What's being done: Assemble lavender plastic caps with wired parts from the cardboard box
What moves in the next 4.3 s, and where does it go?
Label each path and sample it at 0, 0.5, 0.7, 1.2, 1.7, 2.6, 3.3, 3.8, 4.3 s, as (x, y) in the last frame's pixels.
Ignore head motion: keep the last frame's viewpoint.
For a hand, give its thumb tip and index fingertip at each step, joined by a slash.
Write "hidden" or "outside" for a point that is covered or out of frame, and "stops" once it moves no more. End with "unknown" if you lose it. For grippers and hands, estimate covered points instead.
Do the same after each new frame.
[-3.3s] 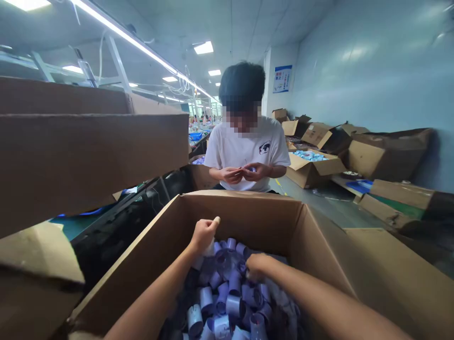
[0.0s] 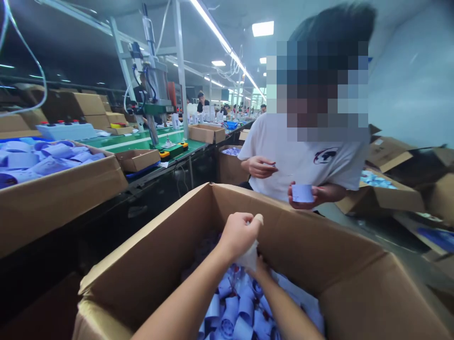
crumpled clear plastic bags: (247, 257) (251, 248) (246, 251) (243, 254) (228, 254) (248, 269) (254, 278) (254, 274) (247, 264)
left hand: (260, 215)/(250, 234) (262, 210)/(252, 226) (258, 216)/(247, 231) (256, 221)/(244, 234) (249, 235)/(244, 235) (255, 254)/(254, 250) (245, 261)/(244, 262) (262, 256)/(264, 252) (257, 243)/(241, 245)

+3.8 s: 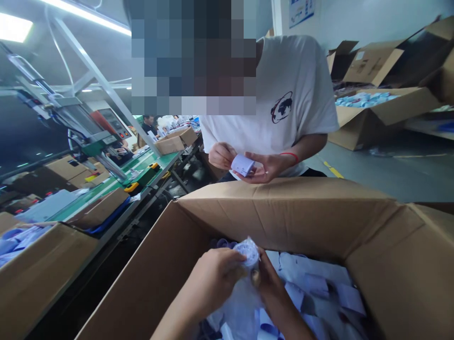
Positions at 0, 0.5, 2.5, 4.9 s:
crumpled clear plastic bags: (236, 302) (212, 304) (232, 289) (206, 270)
left hand: (242, 272)/(247, 262) (222, 267)/(205, 276) (229, 266)/(233, 245) (207, 243)/(209, 250)
right hand: (259, 264)/(250, 248) (241, 259)/(239, 257) (241, 270)/(237, 258) unknown

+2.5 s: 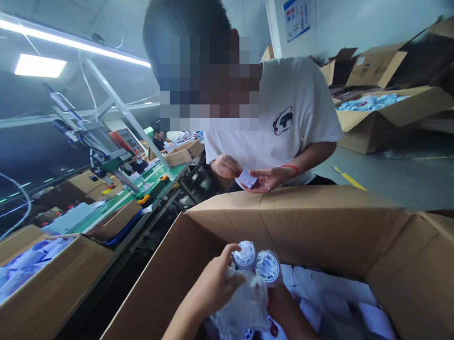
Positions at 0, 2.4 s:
crumpled clear plastic bags: (243, 304) (215, 283)
left hand: (238, 279)/(242, 257) (216, 254)/(218, 262)

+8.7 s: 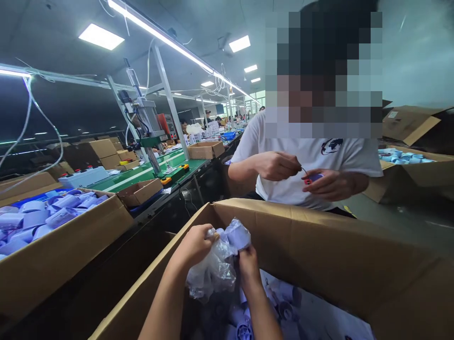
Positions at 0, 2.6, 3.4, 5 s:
crumpled clear plastic bags: (214, 268) (244, 263) (268, 292) hidden
left hand: (216, 237)/(214, 244) (246, 242)/(250, 244) (273, 265)/(270, 261) unknown

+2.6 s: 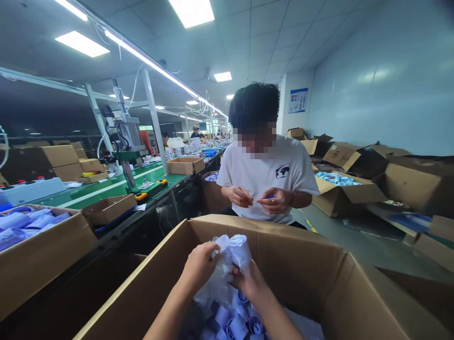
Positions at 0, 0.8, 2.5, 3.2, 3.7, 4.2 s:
crumpled clear plastic bags: (216, 276) (235, 298) hidden hidden hidden hidden
left hand: (219, 256)/(223, 257) (239, 272)/(238, 269) outside unknown

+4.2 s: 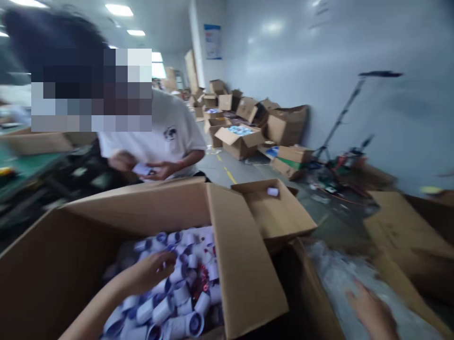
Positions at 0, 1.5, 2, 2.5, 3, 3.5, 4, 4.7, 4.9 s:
lavender plastic cap: hidden (133, 255) (131, 263) (112, 243) (109, 254) (112, 248) (117, 250) (125, 258) (125, 265)
small red wired part: hidden hidden hidden hidden (118, 239) (120, 235) (139, 231) (127, 240) (127, 242)
left hand: (174, 266)/(172, 273) (134, 267)/(135, 255) (135, 274)/(140, 258) (113, 234)/(119, 231) (114, 241)/(138, 239) (114, 239)/(135, 231) (124, 237)/(135, 234) (119, 245)/(139, 241) (122, 247)/(141, 244)
right hand: (343, 279)/(341, 279) (129, 329)/(136, 322) unknown

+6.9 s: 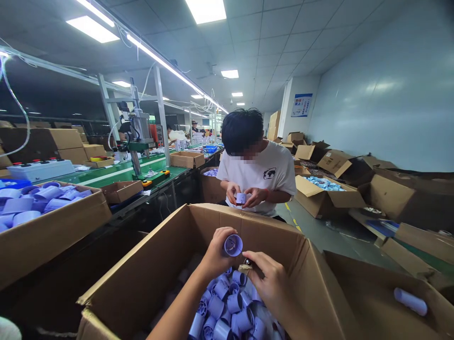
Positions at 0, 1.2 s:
lavender plastic cap: (233, 246) (248, 263)
left hand: (237, 255)/(238, 235) (251, 270)/(255, 255)
right hand: (245, 266)/(238, 257) (254, 262)/(248, 259)

